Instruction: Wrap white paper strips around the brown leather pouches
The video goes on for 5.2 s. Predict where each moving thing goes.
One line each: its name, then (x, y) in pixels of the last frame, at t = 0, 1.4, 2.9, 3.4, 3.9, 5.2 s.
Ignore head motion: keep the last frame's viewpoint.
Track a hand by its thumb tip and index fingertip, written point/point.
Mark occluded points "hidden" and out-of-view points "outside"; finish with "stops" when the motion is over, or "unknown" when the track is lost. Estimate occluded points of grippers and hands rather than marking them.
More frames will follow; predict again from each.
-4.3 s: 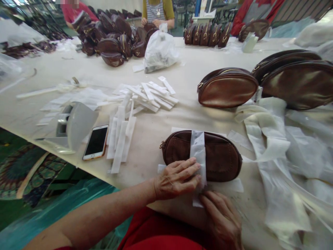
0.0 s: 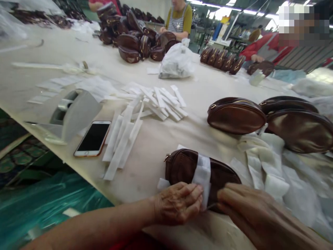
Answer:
brown leather pouch: (202, 177) (201, 179) outside stops
brown leather pouch: (237, 116) (237, 116) (240, 116) (220, 143) (218, 189) (208, 184)
left hand: (195, 209)/(202, 200) (186, 161)/(179, 150) (237, 115)/(245, 97) (235, 126)/(238, 115) (220, 216)/(237, 196) (215, 189)/(211, 170)

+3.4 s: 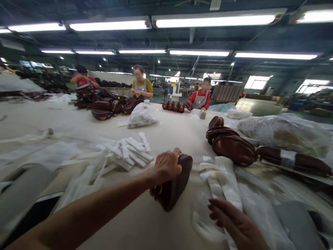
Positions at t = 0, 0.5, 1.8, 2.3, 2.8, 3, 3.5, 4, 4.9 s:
brown leather pouch: (173, 183) (167, 246) (160, 242) (163, 241) (165, 240) (166, 240) (163, 241) (170, 240) (169, 242)
narrow white paper strip: hidden hidden hidden hidden (148, 141) (175, 204) (164, 217) (170, 222) (166, 233)
left hand: (176, 165)/(178, 154) outside/(170, 245) (158, 245)/(159, 220) (132, 150)/(128, 148) (137, 157)/(139, 154) (144, 206)/(156, 195) (143, 226)/(158, 215) (169, 240)/(169, 208) (162, 239)/(168, 222)
right hand: (207, 206)/(198, 200) outside/(175, 219) (176, 246)/(176, 223) unknown

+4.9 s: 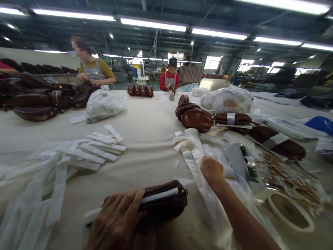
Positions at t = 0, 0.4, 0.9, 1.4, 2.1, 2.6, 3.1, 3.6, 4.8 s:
brown leather pouch: (148, 206) (144, 207) (138, 214) (129, 219) (136, 216) (139, 209) (137, 213) (137, 213) (142, 201)
narrow white paper strip: (143, 201) (142, 200) (139, 202) (93, 214) (139, 204) (142, 201) (139, 200) (146, 200) hidden
wide white paper strip: (206, 163) (211, 163) (148, 156) (133, 213) (160, 171) (142, 140) (142, 191) (142, 189) (127, 223)
left hand: (140, 207)/(144, 192) (139, 207)/(144, 191) (143, 208)/(143, 192) (136, 209)/(136, 185) (140, 212)/(140, 188) (142, 211)/(142, 193) (139, 209)/(139, 190) (135, 210)/(140, 190) (131, 178)/(130, 180)
right hand: (202, 161)/(201, 164) (206, 153)/(211, 165) (160, 147)/(170, 154) (151, 197)/(134, 203) (157, 151)/(154, 153) (141, 138)/(140, 135) (148, 188)/(130, 169) (143, 179)/(140, 176) outside

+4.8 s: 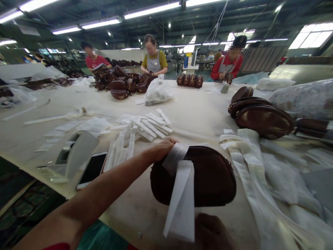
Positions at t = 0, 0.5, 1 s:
brown leather pouch: (194, 176) (195, 185) (195, 183)
wide white paper strip: (181, 186) (190, 183) (198, 181)
left hand: (186, 154)/(184, 155) (193, 157)/(191, 160) (193, 152)/(191, 154)

